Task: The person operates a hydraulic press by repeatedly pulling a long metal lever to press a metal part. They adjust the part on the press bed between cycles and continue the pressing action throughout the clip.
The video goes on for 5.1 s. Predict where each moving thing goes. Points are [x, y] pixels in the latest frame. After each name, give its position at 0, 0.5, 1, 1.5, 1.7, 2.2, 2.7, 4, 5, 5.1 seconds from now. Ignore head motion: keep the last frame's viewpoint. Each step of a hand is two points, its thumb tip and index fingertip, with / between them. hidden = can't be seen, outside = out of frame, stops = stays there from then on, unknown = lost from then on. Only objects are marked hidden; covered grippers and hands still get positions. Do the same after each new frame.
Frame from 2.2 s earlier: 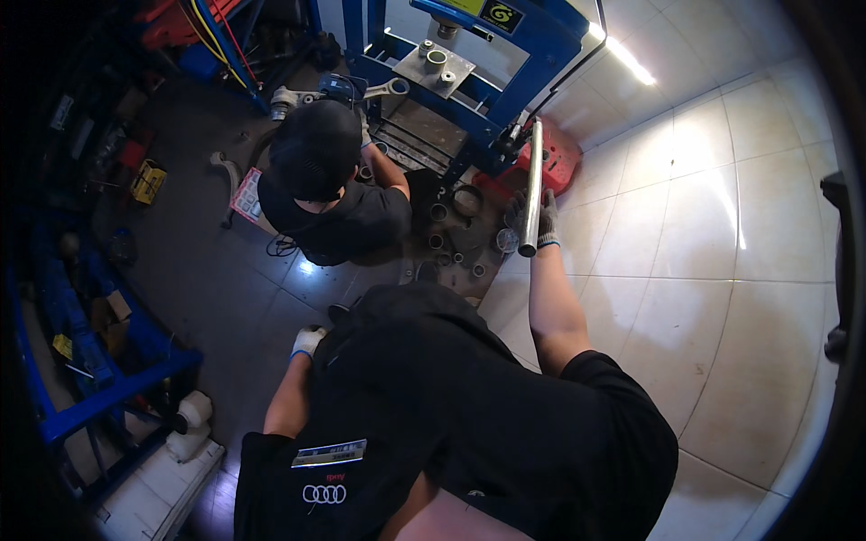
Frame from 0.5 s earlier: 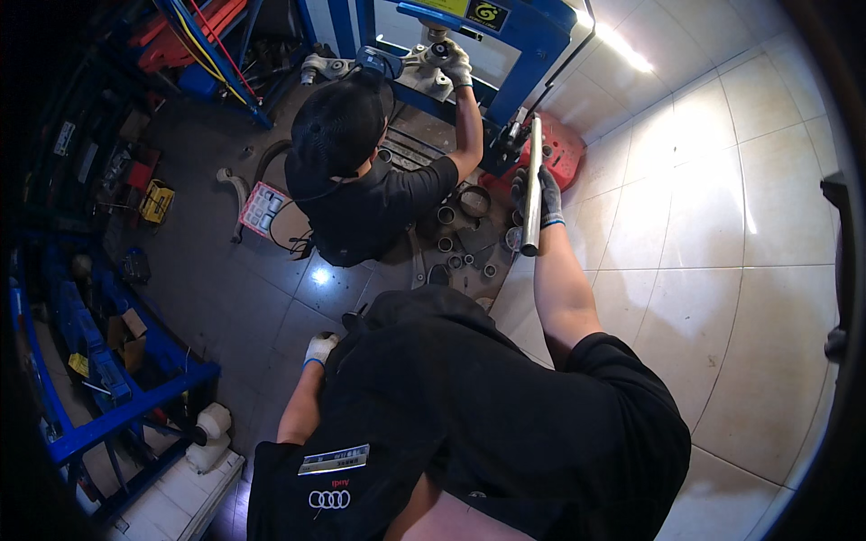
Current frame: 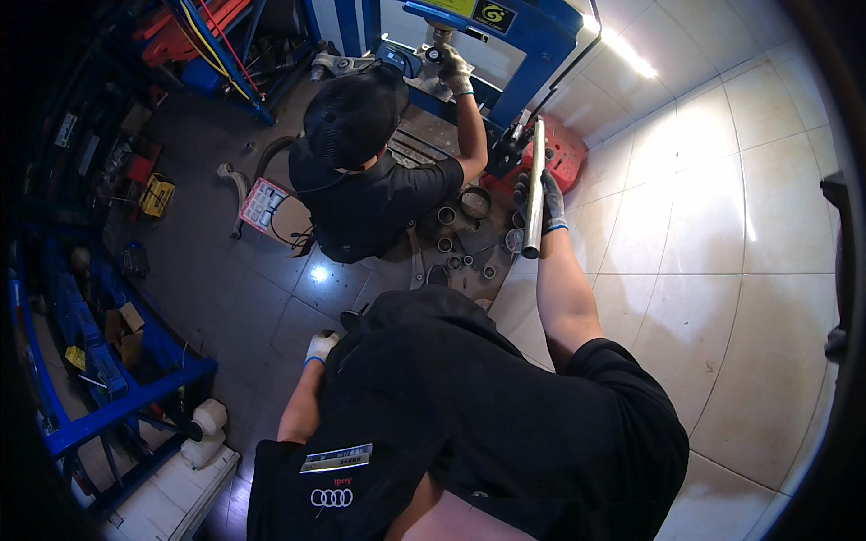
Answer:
long metal press lever: [536, 189] [534, 190] [532, 191] [531, 191] [532, 192] [532, 192] [531, 192] [532, 191] [501, 229] [500, 229]
left hand: [337, 334]/[335, 333] [336, 335]/[334, 334] [333, 333]/[331, 336] [331, 331]/[331, 333] [331, 331]/[331, 333] [328, 329]/[327, 331] [330, 326]/[325, 325] [337, 325]/[334, 325] [322, 339]/[318, 340] [321, 339]/[317, 340]
right hand: [547, 170]/[529, 171] [545, 171]/[528, 173] [544, 172]/[529, 173] [545, 173]/[530, 173] [545, 175]/[529, 174] [545, 174]/[529, 174] [545, 174]/[528, 174] [524, 179]/[522, 189] [492, 231]/[489, 229] [491, 231]/[488, 229]

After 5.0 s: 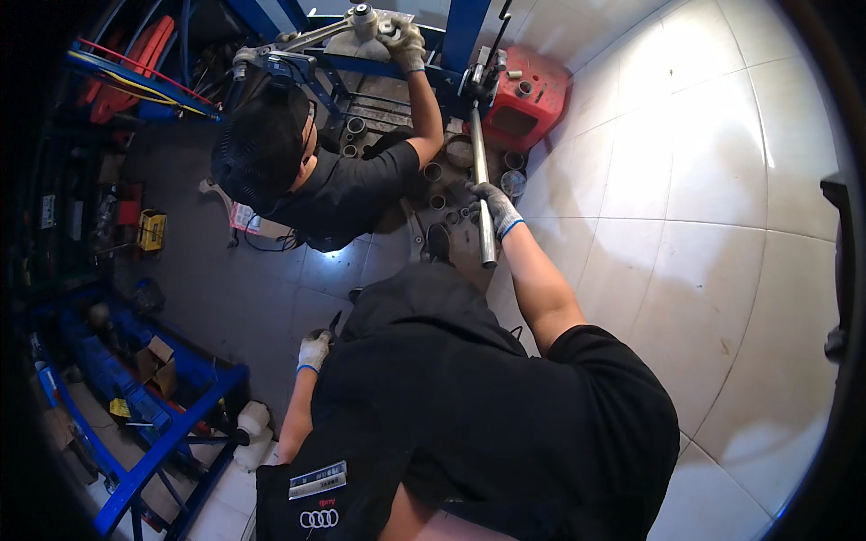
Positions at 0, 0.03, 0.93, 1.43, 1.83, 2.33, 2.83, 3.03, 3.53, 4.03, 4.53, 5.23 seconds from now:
long metal press lever: [482, 184] [481, 184] [479, 183] [467, 185] [480, 179] [483, 180] [479, 176] [484, 176] [475, 181] [474, 185] [490, 194] [511, 151]
left hand: [325, 332]/[324, 333] [326, 332]/[324, 332] [334, 338]/[332, 336] [334, 333]/[333, 332] [335, 336]/[334, 334] [337, 335]/[335, 333] [338, 331]/[336, 329] [337, 332]/[335, 330] [338, 333]/[337, 331] [337, 340]/[335, 338] [337, 336]/[336, 336] [338, 324]/[338, 323]
right hand: [472, 188]/[469, 186] [471, 188]/[468, 186] [474, 187]/[465, 180] [456, 185]/[452, 188] [478, 162]/[464, 173] [494, 166]/[467, 169] [483, 159]/[470, 171] [494, 166]/[471, 164] [465, 172]/[461, 184] [458, 190]/[470, 196] [475, 200]/[482, 207] [507, 136]/[500, 146]

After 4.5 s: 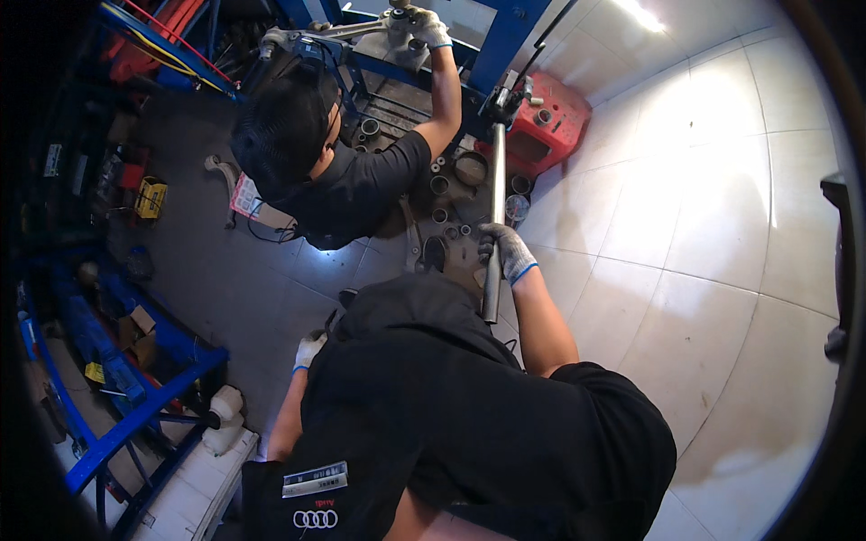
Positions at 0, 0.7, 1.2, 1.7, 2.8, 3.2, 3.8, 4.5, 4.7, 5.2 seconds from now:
long metal press lever: [497, 219] [526, 181] [531, 152] [521, 164] [508, 176] [541, 143] [544, 148] [526, 160] [504, 179] [504, 184]
right hand: [481, 223]/[488, 231] [524, 166]/[515, 175] [551, 153]/[526, 159] [524, 190]/[511, 198] [476, 239]/[477, 243] [571, 180]/[533, 174] [560, 187]/[526, 176] [519, 204]/[501, 202] [472, 229]/[471, 234] [495, 191]/[488, 194]

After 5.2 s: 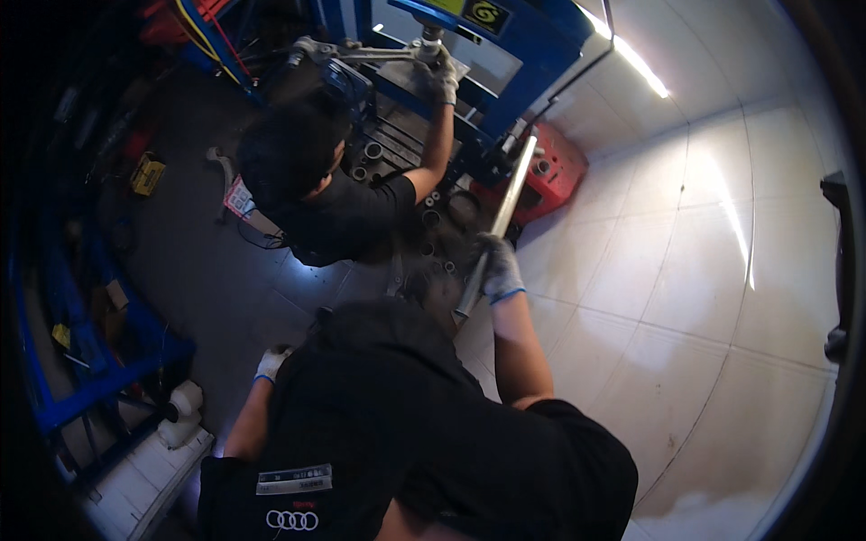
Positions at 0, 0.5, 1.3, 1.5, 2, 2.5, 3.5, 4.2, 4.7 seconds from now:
long metal press lever: [499, 227] [477, 237] [496, 200] [479, 209] [469, 207] [488, 203] [476, 211] [518, 179] [470, 215]
left hand: [293, 348]/[288, 346] [292, 350]/[289, 349] [297, 363]/[295, 361] [298, 365]/[297, 364] [295, 377]/[289, 377] [298, 389]/[295, 386] [293, 361]/[284, 358] [301, 353]/[297, 349] [297, 361]/[294, 355]
right hand: [490, 233]/[483, 235] [457, 254]/[456, 262] [488, 212]/[478, 214] [457, 215]/[455, 221] [437, 219]/[437, 232] [456, 248]/[449, 250] [421, 277]/[426, 281] [503, 214]/[483, 207] [418, 279]/[422, 280]

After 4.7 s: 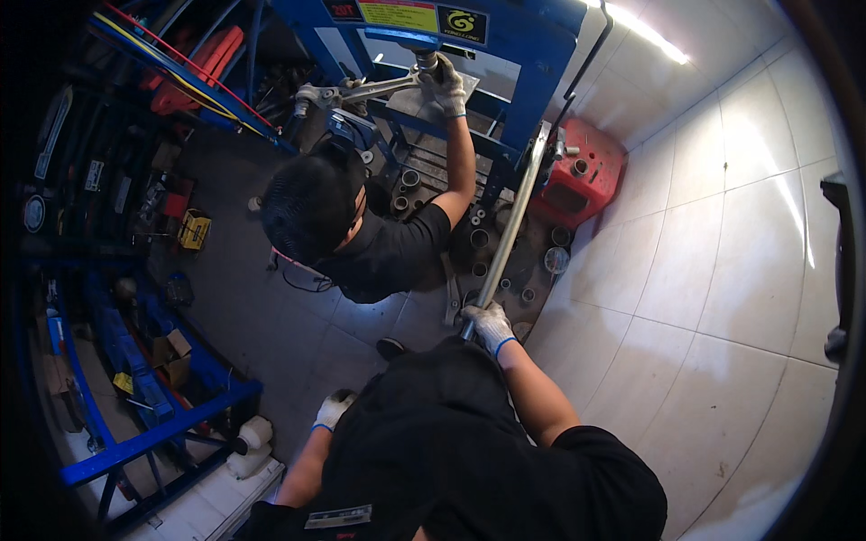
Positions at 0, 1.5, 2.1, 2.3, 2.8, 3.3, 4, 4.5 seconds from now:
long metal press lever: [509, 235] [515, 229] [508, 237] [503, 267] [530, 269] [547, 247] [541, 242] [527, 236]
right hand: [464, 309]/[470, 309] [469, 299]/[473, 296] [480, 262]/[479, 267] [476, 289]/[474, 302] [505, 292]/[506, 299] [529, 261]/[527, 264] [513, 301]/[547, 276] [487, 293]/[500, 292]

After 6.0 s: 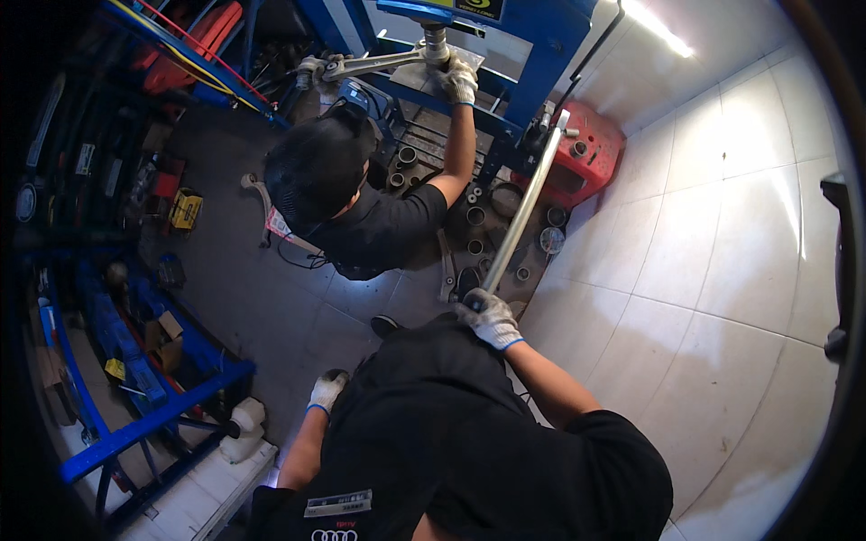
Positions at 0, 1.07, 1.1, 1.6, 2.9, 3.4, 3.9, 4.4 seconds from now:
long metal press lever: [522, 216] [527, 209] [527, 214] [542, 212] [530, 219] [514, 245] stops
right hand: [463, 307]/[468, 300] [474, 300]/[480, 288] [479, 294]/[484, 281] [500, 288]/[502, 278] [507, 250]/[510, 245] [497, 259]/[497, 262] [500, 259]/[499, 254] [497, 264]/[496, 261]

